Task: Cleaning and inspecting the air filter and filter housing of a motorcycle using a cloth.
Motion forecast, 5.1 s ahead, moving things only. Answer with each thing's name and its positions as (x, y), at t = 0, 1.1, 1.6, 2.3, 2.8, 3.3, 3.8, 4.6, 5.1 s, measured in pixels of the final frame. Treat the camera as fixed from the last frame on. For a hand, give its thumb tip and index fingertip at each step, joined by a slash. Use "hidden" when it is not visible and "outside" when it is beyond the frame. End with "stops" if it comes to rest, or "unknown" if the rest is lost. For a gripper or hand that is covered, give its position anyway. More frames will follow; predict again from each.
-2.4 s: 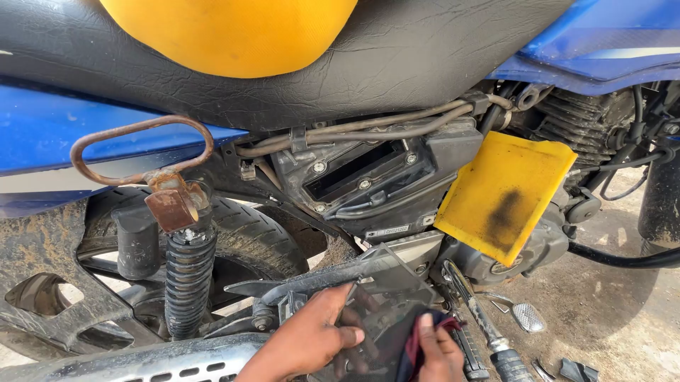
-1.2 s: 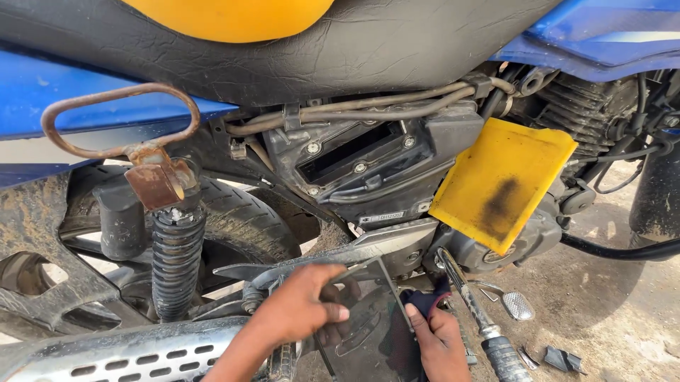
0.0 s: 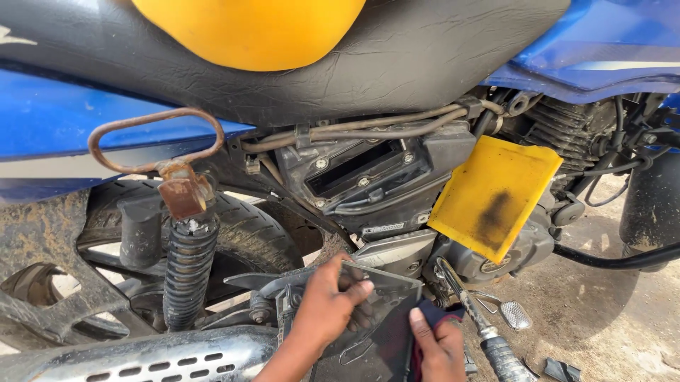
metal mesh filter screen: (367, 329) (382, 344) (386, 315) (389, 340) (399, 358) (382, 337) (378, 334) (390, 291) (386, 294)
navy and maroon cloth: (431, 324) (431, 322) (442, 332) (436, 315) (428, 313) (437, 310) (423, 301) (404, 307) (422, 325)
left hand: (369, 284)/(361, 269) (391, 334)/(396, 314) (373, 297)/(376, 295) (381, 317)/(388, 302) (392, 353)/(407, 342) (383, 309)/(382, 291) (383, 298)/(382, 291) (370, 278)/(374, 280) (363, 270)/(371, 272)
right hand: (417, 313)/(409, 307) (407, 332)/(408, 324) (439, 309)/(446, 297) (428, 319)/(429, 326) (410, 324)/(411, 315) (420, 320)/(425, 304) (409, 312)/(419, 303) (370, 315)/(388, 299) (417, 320)/(423, 300)

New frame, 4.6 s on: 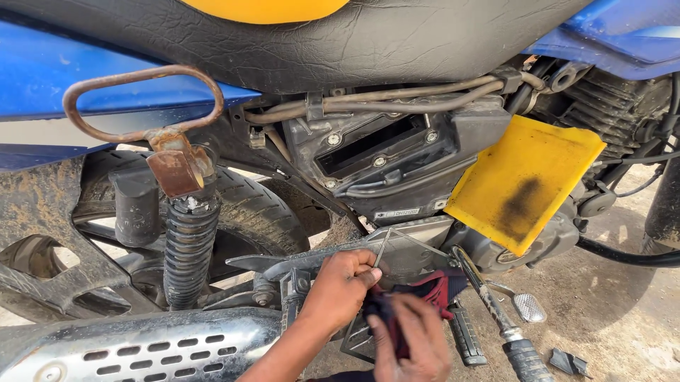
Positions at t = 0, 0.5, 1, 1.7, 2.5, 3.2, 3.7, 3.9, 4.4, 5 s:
metal mesh filter screen: (398, 286) (394, 290) (409, 287) (380, 293) (362, 270) (365, 273) (365, 269) (363, 267) (366, 267) (392, 270)
navy and maroon cloth: (414, 306) (433, 322) (445, 334) (436, 321) (374, 342) (412, 338) (404, 333) (395, 338) (383, 342) (336, 339)
left hand: (376, 272)/(381, 274) (370, 263)/(378, 265) (413, 291)/(357, 228) (376, 254)/(405, 272) (337, 222)/(402, 227) (339, 220)/(412, 227) (337, 219)/(407, 219) (333, 218)/(400, 217) (338, 223)/(403, 219) (369, 248)/(423, 237)
right hand: (376, 313)/(396, 296) (427, 317)/(434, 296) (434, 314)/(445, 298) (433, 301)/(465, 290) (371, 349)/(371, 336) (423, 327)/(433, 317) (409, 314)/(430, 297) (397, 318)/(409, 312) (381, 329)/(393, 320) (327, 340)/(343, 327)

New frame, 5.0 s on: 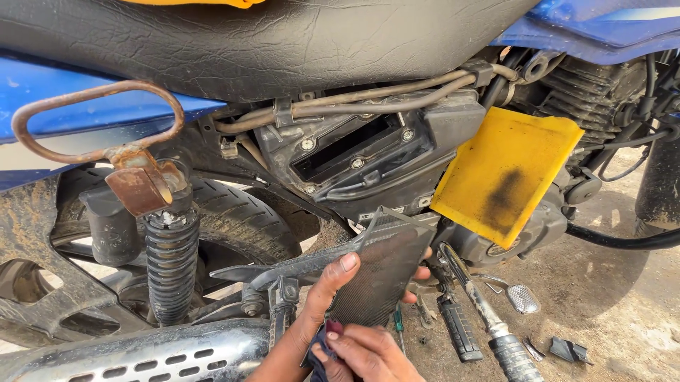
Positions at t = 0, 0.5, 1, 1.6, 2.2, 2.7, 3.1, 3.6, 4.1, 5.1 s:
metal mesh filter screen: (377, 276) (376, 255) (347, 265) (353, 287) (351, 306) (335, 285) (337, 285) (365, 266) (377, 278) (367, 283)
navy and maroon cloth: (324, 350) (338, 312) (384, 297) (397, 275) (384, 273) (374, 291) (371, 318) (357, 333) (386, 365) (331, 345)
left hand: (351, 255)/(408, 239) (330, 246)/(349, 255) (316, 221)/(381, 220) (339, 239)/(378, 239) (355, 254)/(386, 272) (306, 234)/(361, 217) (301, 239)/(357, 212) (356, 278)/(375, 213) (320, 227)/(394, 243) (339, 268)/(395, 260)
right hand: (315, 352)/(330, 338) (340, 272)/(350, 262) (389, 200)/(393, 193) (393, 261)/(402, 233) (393, 243)/(396, 222) (395, 272)/(397, 249) (383, 343)/(378, 324) (352, 345)/(351, 341) (409, 339)/(417, 316) (325, 363)/(331, 343)

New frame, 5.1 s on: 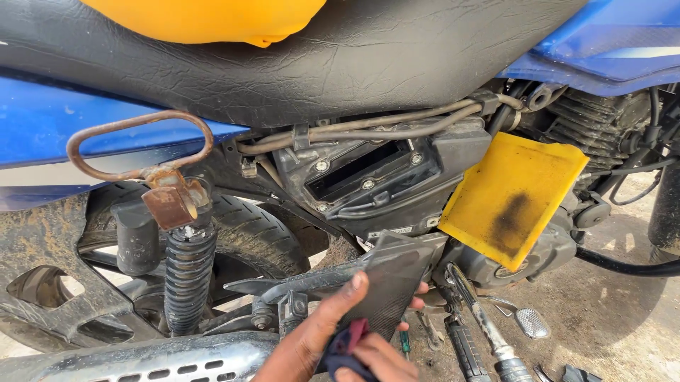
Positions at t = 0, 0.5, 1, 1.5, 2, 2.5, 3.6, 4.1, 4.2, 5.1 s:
metal mesh filter screen: (385, 289) (330, 296) (328, 292) (333, 287) (336, 288) (346, 282) (338, 288) (333, 292) (334, 293) (325, 309)
navy and maroon cloth: (346, 350) (407, 275) (407, 174) (396, 171) (378, 189) (398, 228) (387, 259) (391, 267) (391, 274) (398, 271)
left hand: (359, 273)/(410, 268) (315, 258)/(361, 256) (312, 257)/(358, 258) (310, 258)/(356, 267) (313, 255)/(359, 268) (320, 254)/(363, 252) (316, 264)/(372, 262) (311, 264)/(367, 257) (316, 264)/(371, 262) (312, 290)/(349, 249)
right hand: (341, 368)/(346, 349) (410, 250)/(426, 237) (383, 178)/(393, 146) (369, 190)/(374, 167) (365, 198)/(359, 185) (396, 145)/(409, 139) (391, 147)/(389, 138) (388, 152)/(386, 146) (377, 158)/(374, 152) (393, 149)/(402, 150)

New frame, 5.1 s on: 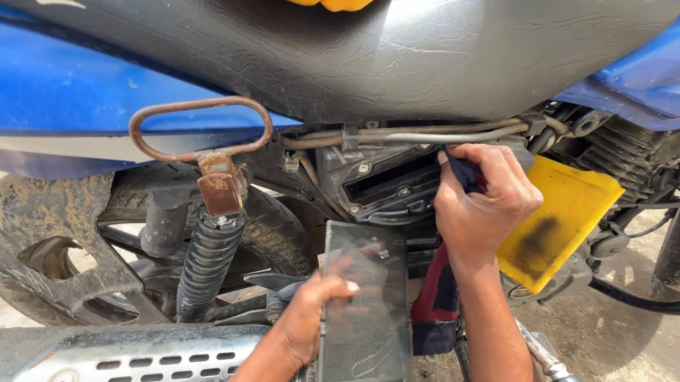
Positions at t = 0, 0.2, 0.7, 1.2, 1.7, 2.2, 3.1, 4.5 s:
metal mesh filter screen: (364, 306) (340, 306) (335, 303) (346, 303) (348, 311) stops
navy and maroon cloth: (440, 276) (443, 279) (442, 283) (438, 281) (436, 281) (442, 275) (418, 272) (457, 288)
left hand: (349, 286)/(383, 249) (320, 275)/(335, 259) (324, 281)/(301, 229) (335, 283)/(319, 268) (377, 214)/(378, 189) (374, 160)/(379, 140) (369, 160)/(374, 141) (358, 165)/(376, 143)
right hand: (447, 154)/(459, 156) (445, 155)/(456, 158) (445, 157)/(455, 161) (446, 156)/(457, 158) (429, 164)/(437, 161) (447, 156)/(451, 145) (425, 162)/(432, 168) (469, 185)/(488, 188)

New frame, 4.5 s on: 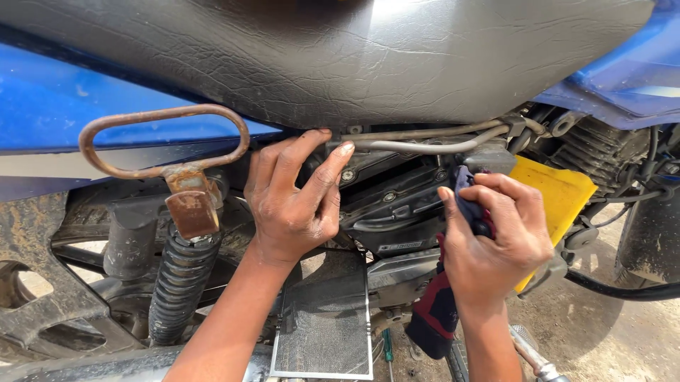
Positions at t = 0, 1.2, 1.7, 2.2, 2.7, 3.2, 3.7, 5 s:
navy and maroon cloth: (439, 297) (419, 260) (364, 249) (354, 239) (361, 258) (352, 258) (354, 241) (363, 250)
left hand: (332, 171)/(351, 147) (322, 177)/(350, 147) (316, 185)/(344, 152) (307, 196)/(331, 159) (306, 197)/(331, 161) (309, 198)/(330, 162) (305, 196)/(328, 163) (295, 188)/(322, 162)
right hand: (448, 189)/(467, 192) (433, 171)/(451, 168) (379, 233)/(371, 200) (360, 238)/(344, 215) (377, 218)/(378, 207) (355, 228)/(353, 215) (333, 236)/(328, 222) (358, 168)/(376, 168)

